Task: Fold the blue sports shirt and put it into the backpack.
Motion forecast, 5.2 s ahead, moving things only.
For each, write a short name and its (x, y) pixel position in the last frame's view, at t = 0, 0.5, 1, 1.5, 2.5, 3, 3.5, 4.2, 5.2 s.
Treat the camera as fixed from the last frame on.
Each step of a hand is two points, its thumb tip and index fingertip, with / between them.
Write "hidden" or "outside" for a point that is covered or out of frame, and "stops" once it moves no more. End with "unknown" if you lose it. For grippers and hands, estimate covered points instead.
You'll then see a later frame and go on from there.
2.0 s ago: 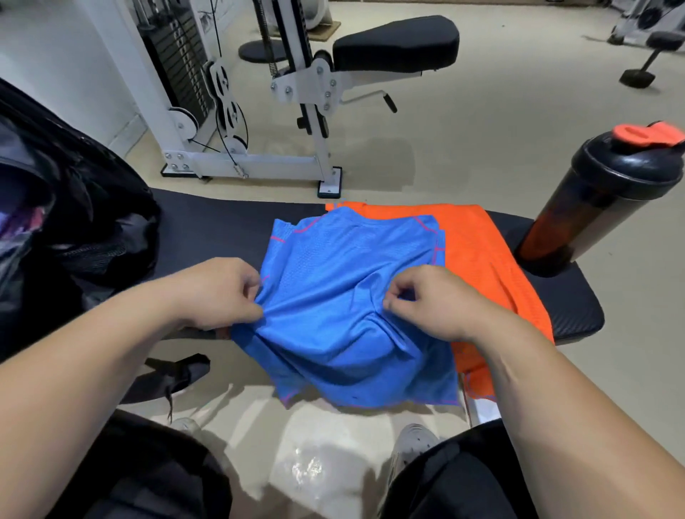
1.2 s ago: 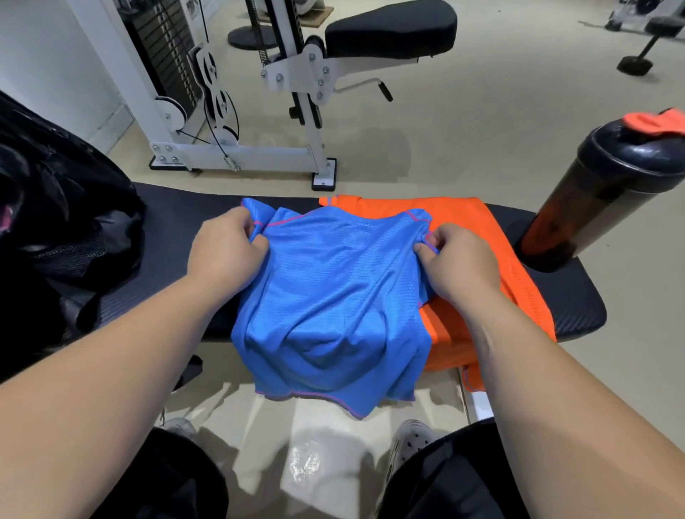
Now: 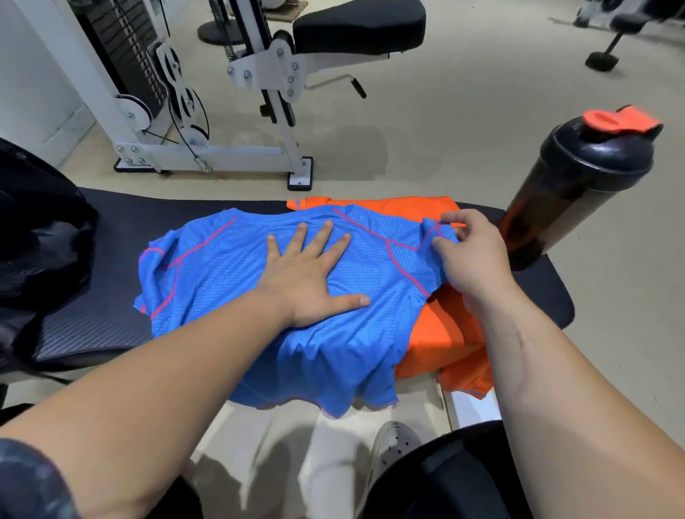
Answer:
blue sports shirt: (310, 294) (300, 292) (280, 289) (283, 292) (280, 298) (276, 302) stops
left hand: (367, 298)/(347, 232) (341, 275)/(320, 219) (382, 350)/(376, 341) (417, 351)/(417, 334) (317, 289)/(293, 232) (284, 276)/(275, 231) (148, 279)/(121, 276) (141, 266)/(134, 224) (157, 240)/(178, 211)
right hand: (437, 239)/(436, 222) (411, 249)/(419, 206) (405, 253)/(416, 216) (409, 260)/(415, 221) (305, 289)/(328, 228) (298, 271)/(332, 234) (213, 297)/(228, 247) (247, 284)/(259, 240) (206, 313)/(210, 266)

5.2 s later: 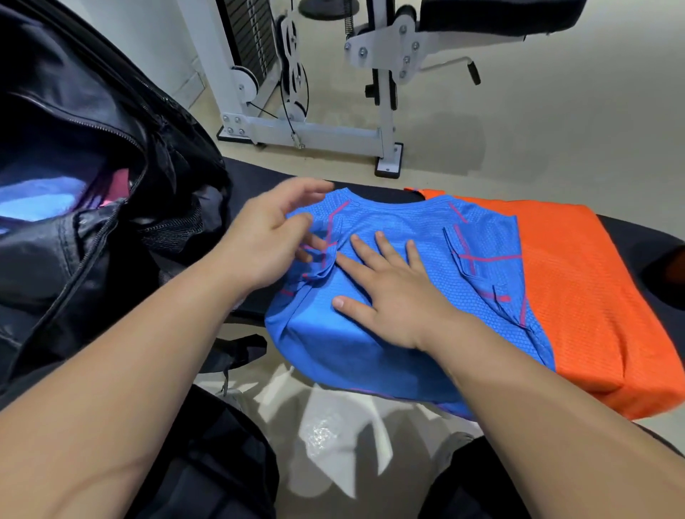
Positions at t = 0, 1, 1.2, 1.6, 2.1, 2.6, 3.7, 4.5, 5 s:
blue sports shirt: (407, 300) (400, 296) (400, 296) (410, 258) (409, 271) (405, 299) (401, 294) (412, 250) (410, 290)
left hand: (304, 218)/(330, 192) (322, 232)/(303, 215) (318, 227)/(302, 221) (323, 134)/(304, 123) (322, 159)/(302, 154) (289, 280)/(298, 271) (332, 218)/(323, 210) (341, 114)/(328, 108) (290, 283)/(291, 272)
right hand: (335, 296)/(337, 249) (462, 238)/(486, 220) (473, 238)/(498, 229) (523, 163)/(559, 153) (535, 187)/(544, 178) (531, 313)/(523, 293) (494, 237)/(508, 228) (552, 132)/(560, 130) (542, 301)/(558, 297)

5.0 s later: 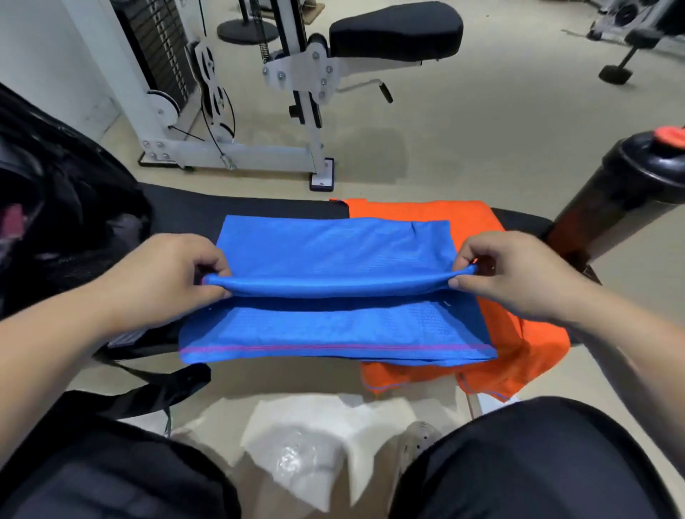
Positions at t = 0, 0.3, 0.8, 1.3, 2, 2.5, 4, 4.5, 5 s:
blue sports shirt: (338, 291) (337, 296) (336, 294) (337, 274) (335, 259) (315, 263) (343, 264) (345, 263) (349, 259)
left hand: (222, 300)/(221, 289) (210, 327)/(213, 321) (248, 250)/(244, 223) (251, 216)/(239, 211) (228, 273)/(223, 269) (249, 251)/(243, 252) (241, 267)/(248, 230) (236, 262)/(244, 232) (237, 256)/(244, 228)
right hand: (450, 284)/(461, 279) (454, 327)/(455, 319) (413, 248)/(414, 232) (427, 224)/(441, 219) (447, 272)/(449, 270) (365, 255)/(374, 233) (306, 270)/(324, 225) stops

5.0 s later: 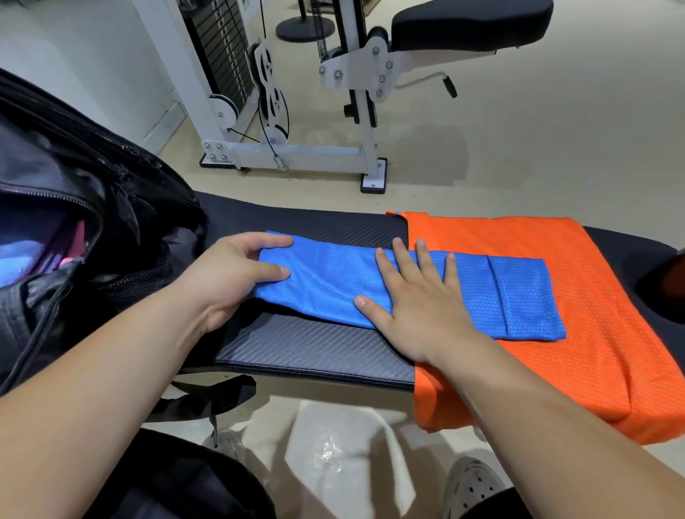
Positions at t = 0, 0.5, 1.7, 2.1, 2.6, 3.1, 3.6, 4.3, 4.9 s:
blue sports shirt: (407, 287) (444, 286) (479, 294) (465, 296) (464, 293) (465, 282) (383, 303) (445, 297) (440, 301)
left hand: (286, 278)/(294, 247) (421, 242)/(433, 202) (527, 308)/(510, 247) (432, 290)/(419, 245) (433, 287)/(435, 256) (439, 275)/(444, 236) (344, 307)/(344, 272) (469, 298)/(474, 265) (460, 298)/(442, 255)
right hand: (360, 295)/(380, 246) (478, 275)/(493, 255) (521, 271)/(525, 255) (470, 304)/(484, 256) (471, 304)/(485, 254) (467, 294)/(482, 248) (388, 324)/(400, 268) (489, 247)/(443, 282) (446, 300)/(441, 266)

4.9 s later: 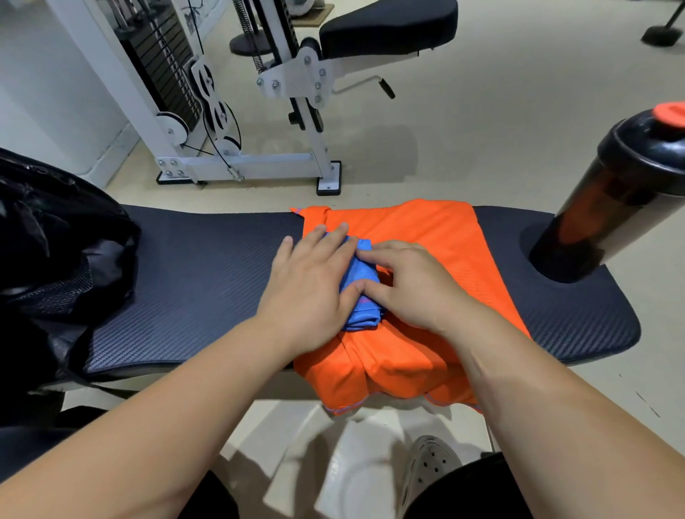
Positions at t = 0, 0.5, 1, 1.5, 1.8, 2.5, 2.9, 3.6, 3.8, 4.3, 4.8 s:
blue sports shirt: (351, 284) (348, 283) (347, 283) (317, 252) (148, 284) outside outside (15, 256) (11, 261) outside outside
left hand: (362, 278)/(351, 242) (336, 271)/(321, 228) (355, 281)/(356, 259) (317, 256)/(318, 224) (137, 296)/(142, 250) outside outside outside/(7, 212) outside/(6, 218) outside (219, 277)/(227, 257)
right hand: (355, 282)/(355, 253) (364, 286)/(360, 250) (364, 284)/(358, 249) (339, 258)/(333, 218) (174, 281)/(180, 244) outside outside outside outside outside (264, 242)/(240, 189)

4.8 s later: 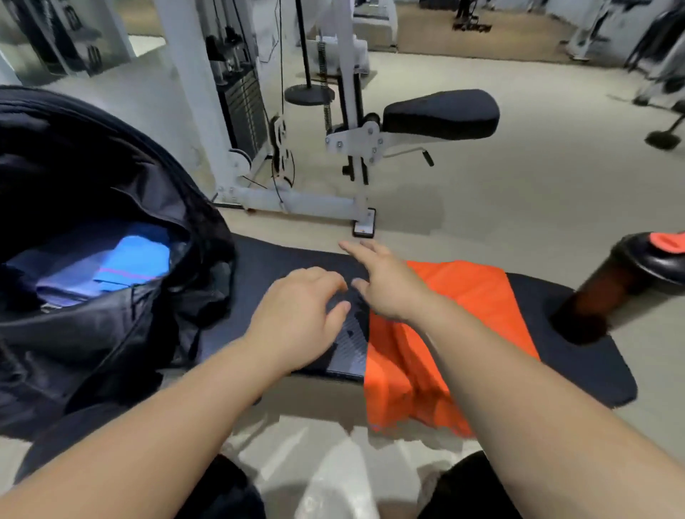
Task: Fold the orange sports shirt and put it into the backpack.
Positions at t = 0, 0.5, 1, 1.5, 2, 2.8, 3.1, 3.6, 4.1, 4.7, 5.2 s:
orange sports shirt: (449, 337) (446, 341) (427, 349) (424, 357) (416, 362) (387, 353) (389, 357) (394, 344) (398, 343) (416, 341) (414, 339)
left hand: (345, 305)/(342, 291) (383, 345)/(378, 308) (341, 369)/(326, 369) (371, 337)/(360, 319) (382, 330)/(385, 297) (382, 327)/(385, 294) (405, 316)/(383, 312) (413, 333)/(385, 282) (434, 356)/(424, 301) (356, 313)/(343, 291) (294, 306)/(289, 312)
right hand: (356, 281)/(343, 240) (441, 346)/(454, 310) (435, 358)/(450, 346) (438, 354)/(447, 323) (458, 335)/(486, 295) (443, 334)/(454, 318) (483, 352)/(492, 348) (491, 356)/(489, 343) (520, 317)/(514, 302) (450, 341)/(456, 300) (346, 324)/(352, 287)

